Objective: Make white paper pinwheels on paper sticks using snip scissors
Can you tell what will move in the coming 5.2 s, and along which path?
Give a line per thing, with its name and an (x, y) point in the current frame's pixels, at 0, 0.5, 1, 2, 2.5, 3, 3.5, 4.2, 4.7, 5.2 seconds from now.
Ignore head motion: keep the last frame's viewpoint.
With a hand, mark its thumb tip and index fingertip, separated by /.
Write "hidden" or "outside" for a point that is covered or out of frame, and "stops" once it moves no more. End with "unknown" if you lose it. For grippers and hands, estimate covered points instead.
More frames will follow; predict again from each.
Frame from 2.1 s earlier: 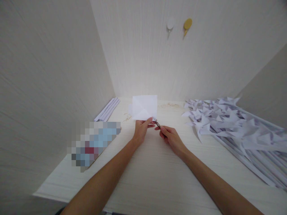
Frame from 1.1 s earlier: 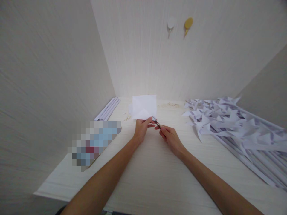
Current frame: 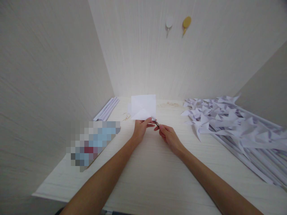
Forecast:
white creased paper square: (143, 107) (144, 107) (144, 107) (145, 108) (147, 109) (147, 109) (150, 110) (152, 112) stops
left hand: (152, 118)/(153, 119) (153, 118)/(153, 119) (153, 118)/(153, 119) (153, 119)/(153, 121) (154, 120)/(154, 123) (156, 121)/(155, 123) (157, 122)/(157, 125) (159, 124)/(158, 128) stops
right hand: (159, 124)/(154, 131) (159, 125)/(156, 132) (159, 125)/(156, 133) (160, 125)/(157, 134) (161, 125)/(157, 134) (161, 125)/(158, 134) stops

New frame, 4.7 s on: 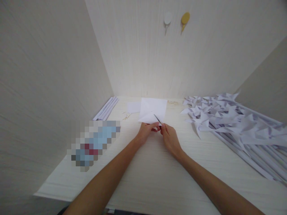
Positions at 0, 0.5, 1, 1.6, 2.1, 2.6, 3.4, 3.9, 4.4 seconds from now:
white creased paper square: (152, 110) (153, 111) (153, 111) (149, 109) (140, 104) (145, 106) stops
left hand: (160, 123)/(159, 126) (160, 123)/(159, 126) (160, 123)/(160, 126) (145, 115)/(140, 118) (148, 114)/(147, 117) (153, 117)/(152, 121) stops

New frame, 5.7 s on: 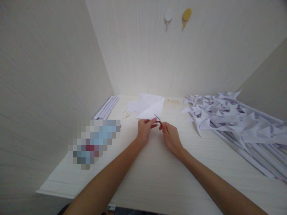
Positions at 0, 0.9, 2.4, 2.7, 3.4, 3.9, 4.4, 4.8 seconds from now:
white creased paper square: (150, 107) (154, 108) (155, 108) (152, 112) (143, 105) (145, 107) stops
left hand: (158, 118)/(157, 120) (161, 120)/(161, 121) (158, 117)/(156, 116) (144, 112)/(141, 117) (150, 113)/(149, 113) stops

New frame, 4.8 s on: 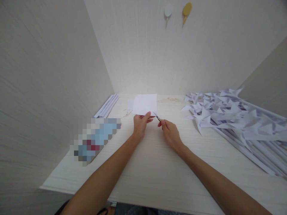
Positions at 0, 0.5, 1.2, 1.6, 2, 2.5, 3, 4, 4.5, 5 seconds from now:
white creased paper square: (145, 105) (145, 105) (145, 105) (145, 105) (145, 105) (146, 105) (146, 105) (151, 107) (153, 108) (153, 108)
left hand: (151, 112)/(151, 112) (151, 112)/(150, 112) (151, 112)/(150, 112) (151, 112)/(150, 112) (151, 113)/(151, 112) (152, 113)/(150, 113) (152, 113)/(152, 115) (156, 117)/(157, 119) (158, 118)/(159, 121) (158, 118)/(158, 120)

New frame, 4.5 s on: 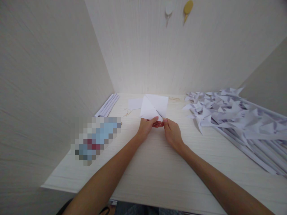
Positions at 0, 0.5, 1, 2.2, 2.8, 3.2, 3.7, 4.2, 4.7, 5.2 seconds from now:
white creased paper square: (154, 107) (154, 107) (146, 106) (149, 109) (151, 109) (145, 109) (139, 108) stops
small metal snip scissors: (163, 118) (163, 117) (169, 115) (166, 117) (168, 116) (165, 116) (157, 120) (157, 120) (158, 120) (163, 116)
left hand: (159, 117)/(159, 120) (159, 117)/(159, 120) (153, 113)/(152, 114) (158, 115)/(154, 111) (160, 116)/(157, 112) (155, 112)/(153, 113) (149, 110)/(148, 110) stops
right hand: (164, 119)/(161, 127) (164, 119)/(161, 127) (165, 117)/(165, 122) (159, 122)/(159, 123) (160, 119)/(163, 124) (165, 115)/(161, 122) (159, 120)/(160, 130) (160, 120)/(159, 130) (160, 120)/(160, 130) (160, 120)/(159, 125)

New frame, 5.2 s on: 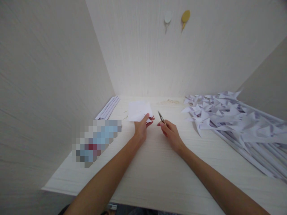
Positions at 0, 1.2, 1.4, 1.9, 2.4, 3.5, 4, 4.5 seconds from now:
white creased paper square: (140, 111) (145, 113) (138, 111) (140, 112) (139, 112) (141, 112) (153, 115) (157, 111)
small metal snip scissors: (162, 119) (164, 119) (157, 123) (158, 123) (158, 123) (167, 119) (168, 120) (177, 118)
right hand: (160, 123)/(159, 127) (164, 119)/(160, 126) (160, 122)/(158, 131) (160, 123)/(159, 133) (160, 123)/(159, 133) (158, 124)/(160, 127) (159, 124)/(160, 127) (167, 119)/(169, 123)

